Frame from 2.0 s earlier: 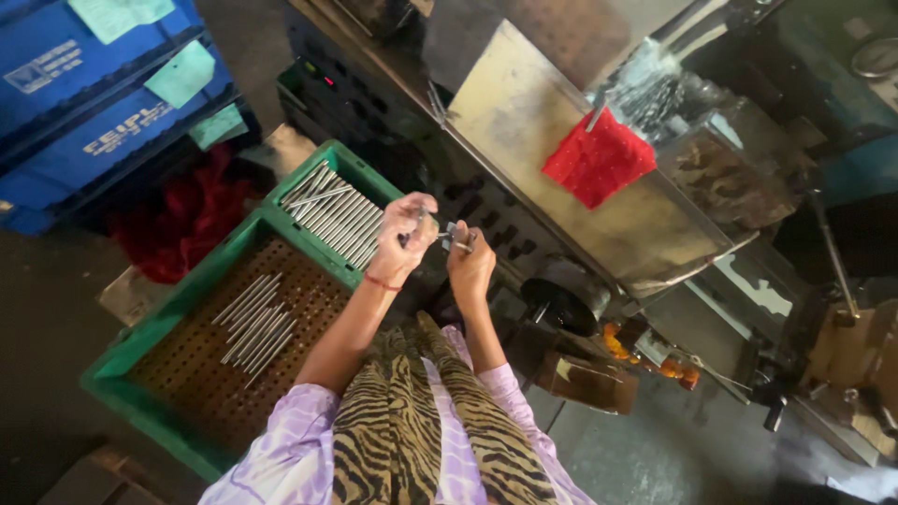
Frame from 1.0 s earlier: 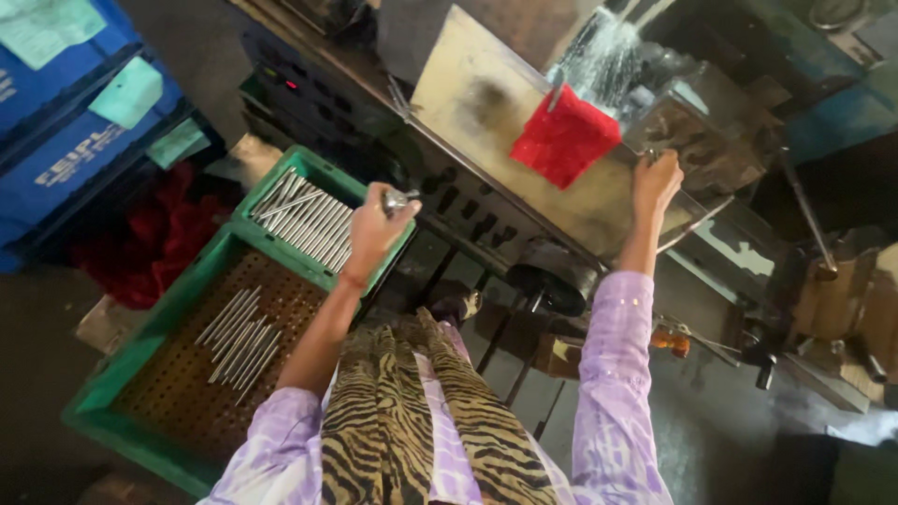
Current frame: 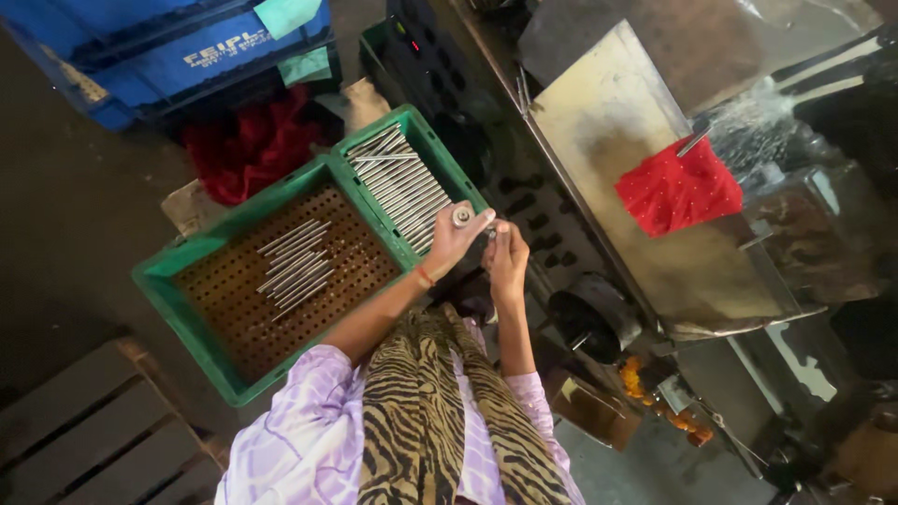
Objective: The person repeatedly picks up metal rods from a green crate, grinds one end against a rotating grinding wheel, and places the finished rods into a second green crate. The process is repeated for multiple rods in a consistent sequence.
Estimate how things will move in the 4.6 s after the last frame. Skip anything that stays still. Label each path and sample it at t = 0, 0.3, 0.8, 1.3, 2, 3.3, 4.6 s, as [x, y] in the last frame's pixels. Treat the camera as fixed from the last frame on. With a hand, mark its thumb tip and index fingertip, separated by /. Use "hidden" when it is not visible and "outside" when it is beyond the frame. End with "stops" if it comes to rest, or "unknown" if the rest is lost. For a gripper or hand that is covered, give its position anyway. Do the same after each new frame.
metal drive dog clamp: [464, 217] [464, 225] [453, 231] [452, 224] [542, 189] [557, 307] [530, 286]
steel rod: [460, 216] [461, 225] [448, 230] [448, 224] [449, 229] hidden hidden
steel rod: [386, 157] [386, 157] [386, 157] [386, 157] [386, 157] [384, 142] [333, 248]
left hand: [488, 209]/[467, 227] [496, 227]/[469, 233] [491, 225]/[465, 230] [483, 210]/[463, 221] [466, 224]/[453, 209] [412, 154]/[411, 143] [344, 248]/[336, 250]
right hand: [509, 224]/[493, 226] [510, 224]/[493, 228] [497, 221]/[484, 226] [496, 219]/[481, 221] [559, 218]/[555, 213] [564, 326]/[566, 322] [542, 304]/[542, 298]

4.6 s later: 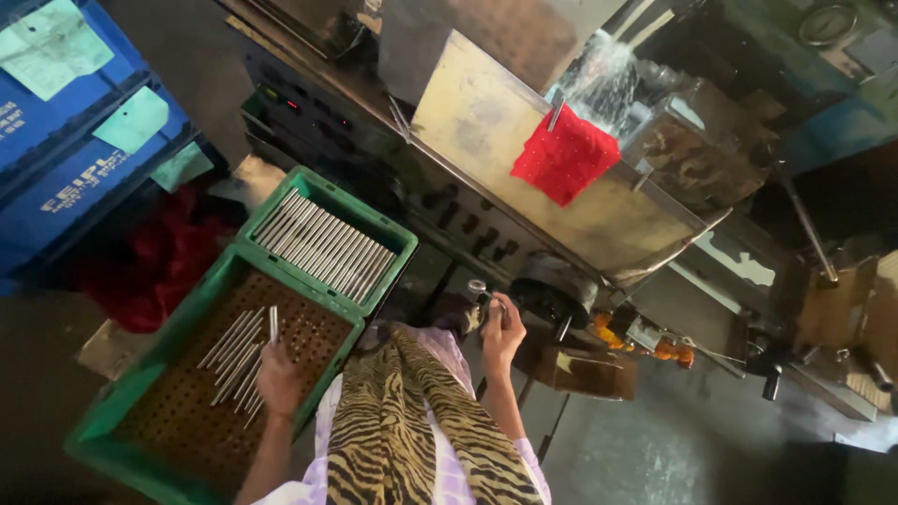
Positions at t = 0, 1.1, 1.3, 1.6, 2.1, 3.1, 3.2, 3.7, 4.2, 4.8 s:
metal drive dog clamp: [478, 289] [479, 287] [486, 248] [499, 241] [561, 221] [586, 59] [586, 60] [588, 67] [579, 44] [579, 41]
steel rod: [274, 330] [474, 291] [482, 248] [496, 240] [564, 215] [598, 83] [599, 84] [603, 84] [606, 56] [606, 56]
steel rod: hidden [615, 47] [615, 47] [615, 47] [615, 47] [615, 47] [615, 47] [600, 59] stops
metal drive dog clamp: hidden hidden hidden hidden [587, 34] [587, 34] [587, 34] [586, 39] [576, 47] [573, 47]
tailstock lever: [805, 224] [805, 224] [805, 224] [805, 224] [805, 224] [780, 234] [782, 232] [784, 227] [793, 219] [803, 217]
left hand: [288, 324]/[281, 328] [491, 296]/[496, 270] [490, 259]/[488, 245] [506, 256]/[501, 252] [581, 231]/[576, 217] [611, 42]/[597, 33] [607, 40]/[594, 33] [598, 40]/[585, 38] [594, 31]/[581, 25] [597, 29]/[575, 23]
right hand: [494, 302]/[494, 295] [511, 275]/[498, 288] [527, 267]/[506, 280] [520, 265]/[526, 270] [578, 252]/[579, 248] [806, 260]/[795, 283] [806, 260]/[794, 283] [810, 260]/[797, 281] [811, 262]/[798, 283] [810, 272]/[796, 287]

